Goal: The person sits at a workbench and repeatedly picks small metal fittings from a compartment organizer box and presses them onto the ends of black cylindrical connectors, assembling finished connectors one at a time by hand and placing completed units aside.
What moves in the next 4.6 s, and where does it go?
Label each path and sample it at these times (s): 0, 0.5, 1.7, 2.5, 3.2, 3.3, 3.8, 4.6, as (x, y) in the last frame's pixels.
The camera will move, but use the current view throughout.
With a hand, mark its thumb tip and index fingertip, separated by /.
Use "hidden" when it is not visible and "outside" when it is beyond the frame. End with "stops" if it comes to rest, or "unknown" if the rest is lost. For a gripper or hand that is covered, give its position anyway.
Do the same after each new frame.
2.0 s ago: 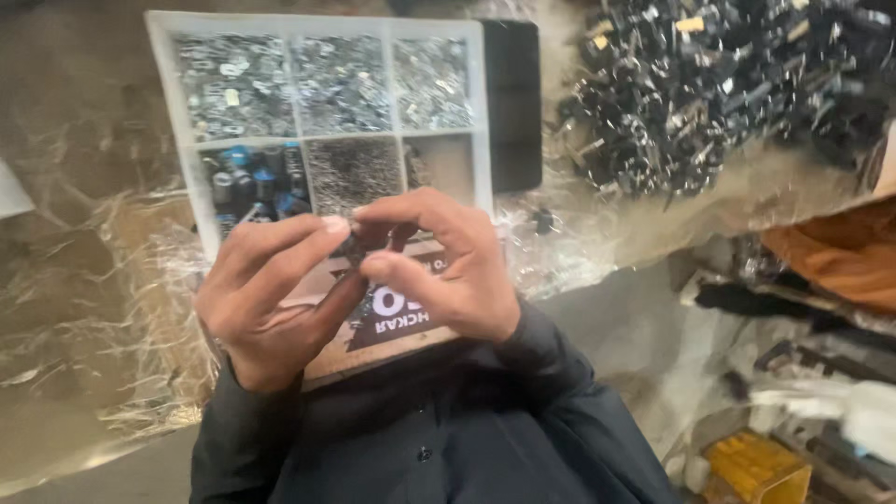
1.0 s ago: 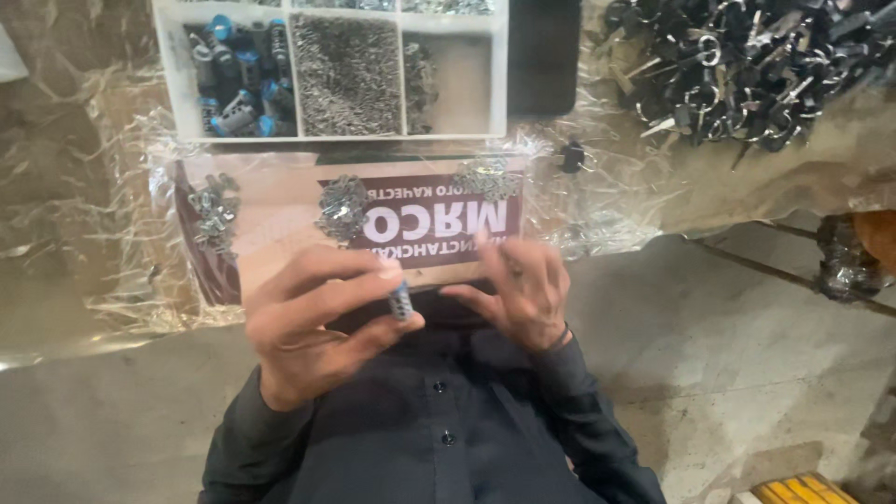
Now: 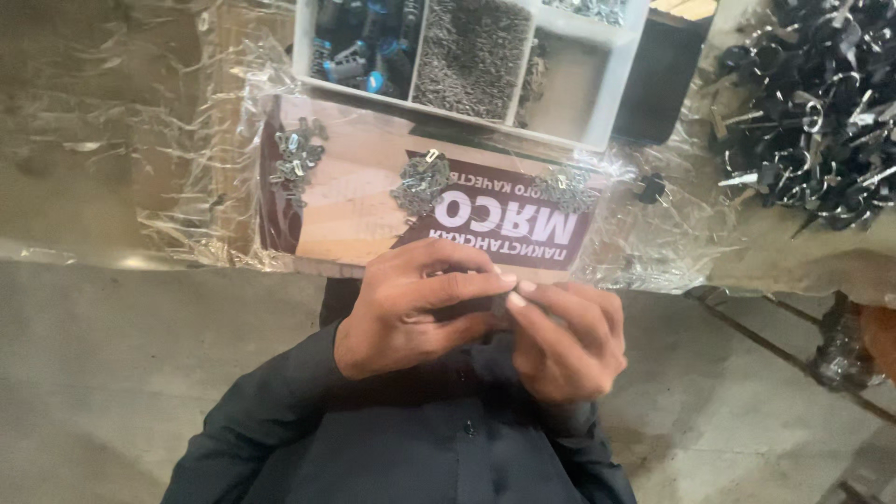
grey lock cylinder with blue cap: (501, 304) (448, 314) (466, 299) (462, 309) (390, 280) (415, 284) (471, 307) (397, 295)
left hand: (495, 325)/(505, 282) (450, 329)/(446, 290) (452, 316)/(457, 275) (456, 327)/(458, 286) (399, 301)/(381, 256) (421, 307)/(408, 264) (462, 330)/(468, 285) (399, 319)/(381, 275)
right hand: (523, 300)/(520, 299) (488, 303)/(487, 281) (510, 305)/(515, 301) (475, 312)/(486, 283) (461, 297)/(452, 275) (487, 308)/(485, 297) (484, 309)/(505, 309) (416, 285)/(415, 258)

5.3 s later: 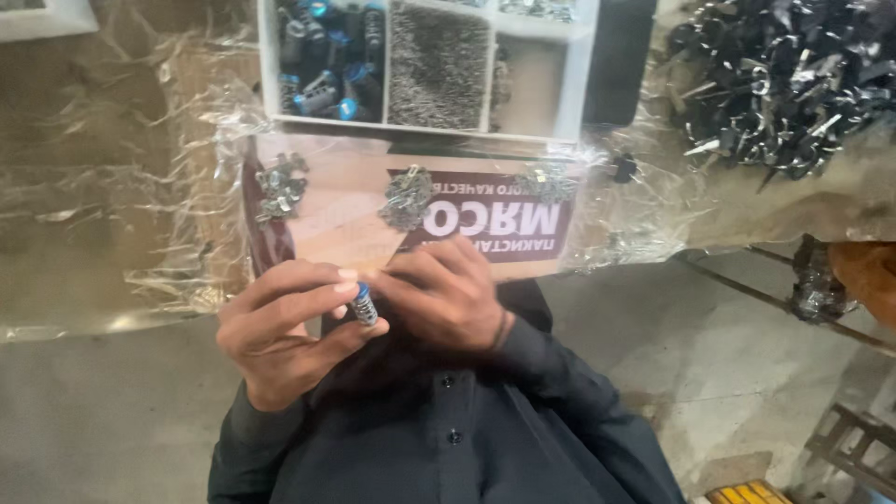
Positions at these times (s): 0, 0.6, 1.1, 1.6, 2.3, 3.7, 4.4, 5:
grey lock cylinder with blue cap: (364, 302) (342, 304) (427, 304) (410, 297) (387, 287) (468, 312) (438, 306) (464, 307)
left hand: (377, 324)/(347, 285) (361, 318)/(317, 288) (432, 320)/(413, 280) (443, 309)/(438, 277) (400, 307)/(372, 270) (463, 331)/(465, 292) (441, 326)/(429, 292) (460, 327)/(457, 289)
right hand: (396, 297)/(377, 274) (376, 276)/(371, 256) (442, 300)/(449, 289) (462, 292)/(467, 258) (432, 279)/(453, 240) (483, 307)/(497, 314) (446, 267)/(455, 239) (485, 320)/(490, 310)

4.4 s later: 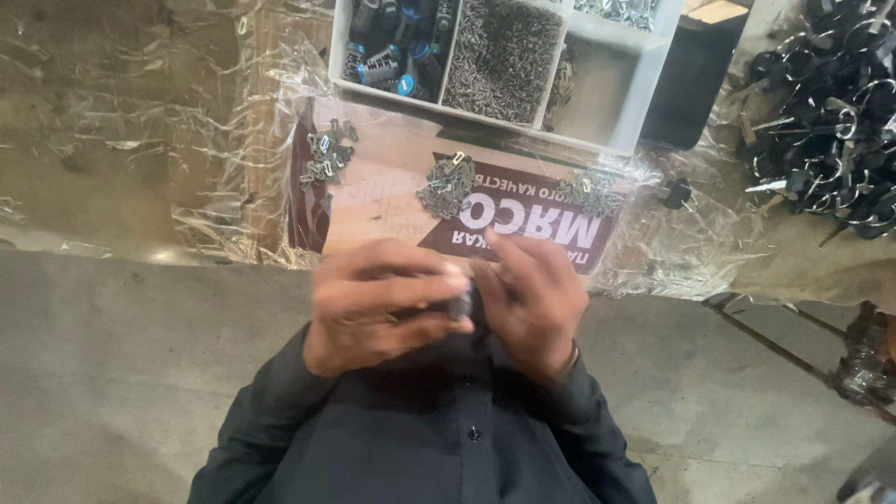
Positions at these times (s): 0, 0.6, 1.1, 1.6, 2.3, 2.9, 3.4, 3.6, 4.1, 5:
grey lock cylinder with blue cap: (461, 301) (486, 307) (491, 306) (498, 311) (499, 265) (520, 272) (502, 253) (575, 189) hidden hidden
black-headed keys on a ring: (676, 193) (676, 193) (676, 193) (676, 193) (679, 188) (580, 278) (549, 256) hidden hidden hidden
left hand: (460, 322)/(454, 285) (478, 327)/(482, 288) (487, 332)/(492, 286) (488, 326)/(498, 285) (494, 276)/(505, 246) (522, 284)/(532, 256) (500, 269)/(496, 228) (465, 251)/(454, 233) (429, 231)/(409, 198) (500, 236)/(493, 197)
right hand: (475, 266)/(489, 239) (504, 327)/(511, 318) (526, 307)/(543, 306) (517, 326)/(516, 314) (667, 217)/(690, 193) (569, 290)/(588, 263) (530, 272)/(537, 242) (594, 160)/(593, 147) (764, 115)/(834, 75) outside

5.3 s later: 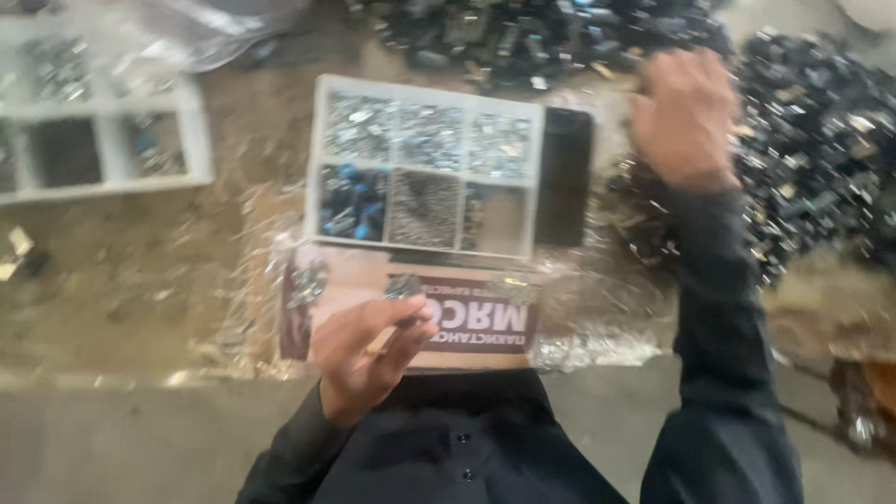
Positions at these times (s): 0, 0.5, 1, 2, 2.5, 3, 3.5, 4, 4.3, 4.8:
grey lock cylinder with blue cap: hidden hidden hidden (439, 300) (451, 308) (417, 216) (412, 221) (417, 226) stops
black-headed keys on a ring: hidden (610, 303) (604, 299) (592, 292) stops
left hand: (427, 323)/(415, 299) (349, 203)/(346, 174) (358, 197)/(350, 182) (412, 305)/(426, 276) (448, 325)/(450, 282) (414, 238)/(401, 198) (416, 237)/(401, 200) (421, 241)/(408, 206) (425, 240)/(410, 208) (422, 244)/(415, 211)
right hand: (643, 102)/(650, 86) (630, 276)/(618, 278) (576, 281)/(590, 275) (487, 337)/(505, 298) (465, 304)/(472, 296) (424, 205)/(426, 193) (438, 209)/(442, 206) (436, 221)/(435, 219) (433, 230)/(432, 226) (441, 232)/(438, 228)

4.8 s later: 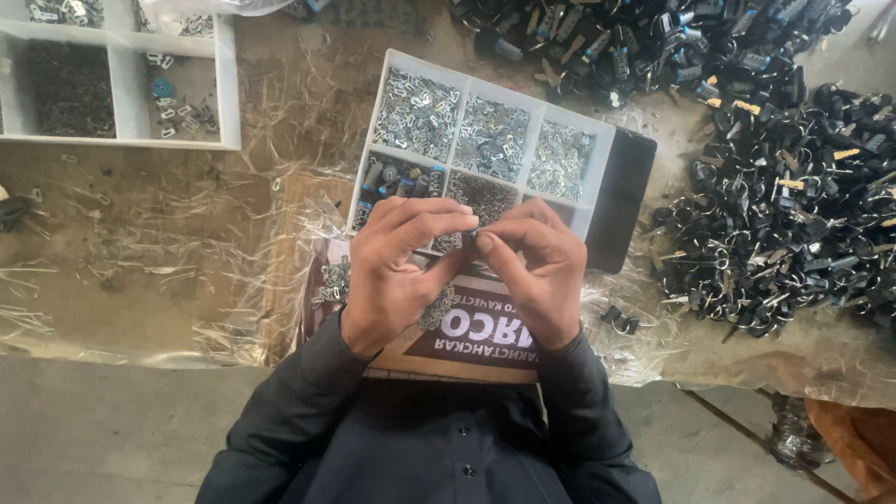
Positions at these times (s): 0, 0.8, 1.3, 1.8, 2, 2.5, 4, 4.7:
right hand: (485, 240)/(482, 235) (472, 225)/(478, 201) (484, 227)/(492, 213) (485, 240)/(484, 237) (486, 241)/(485, 239) (498, 236)/(496, 233) (491, 235)/(490, 233) (488, 237)/(488, 229)

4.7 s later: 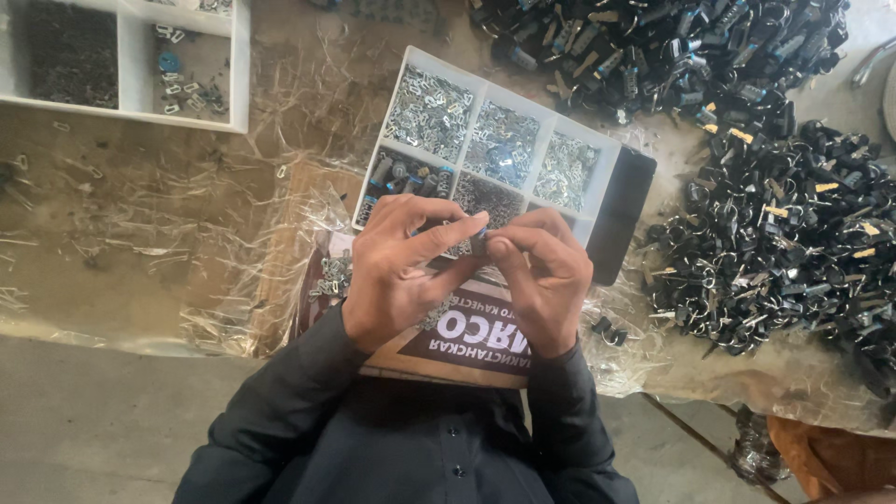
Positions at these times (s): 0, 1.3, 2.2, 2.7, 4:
grey lock cylinder with blue cap: (479, 242) (473, 239) (451, 294) (390, 356) (464, 397)
left hand: (478, 261)/(481, 219) (469, 251)/(476, 215) (459, 318)/(453, 263) (403, 379)/(390, 328) (459, 418)/(469, 377)
right hand: (492, 241)/(492, 234) (487, 251)/(491, 240) (511, 325)/(504, 296) (443, 365)/(467, 334) (494, 399)/(506, 402)

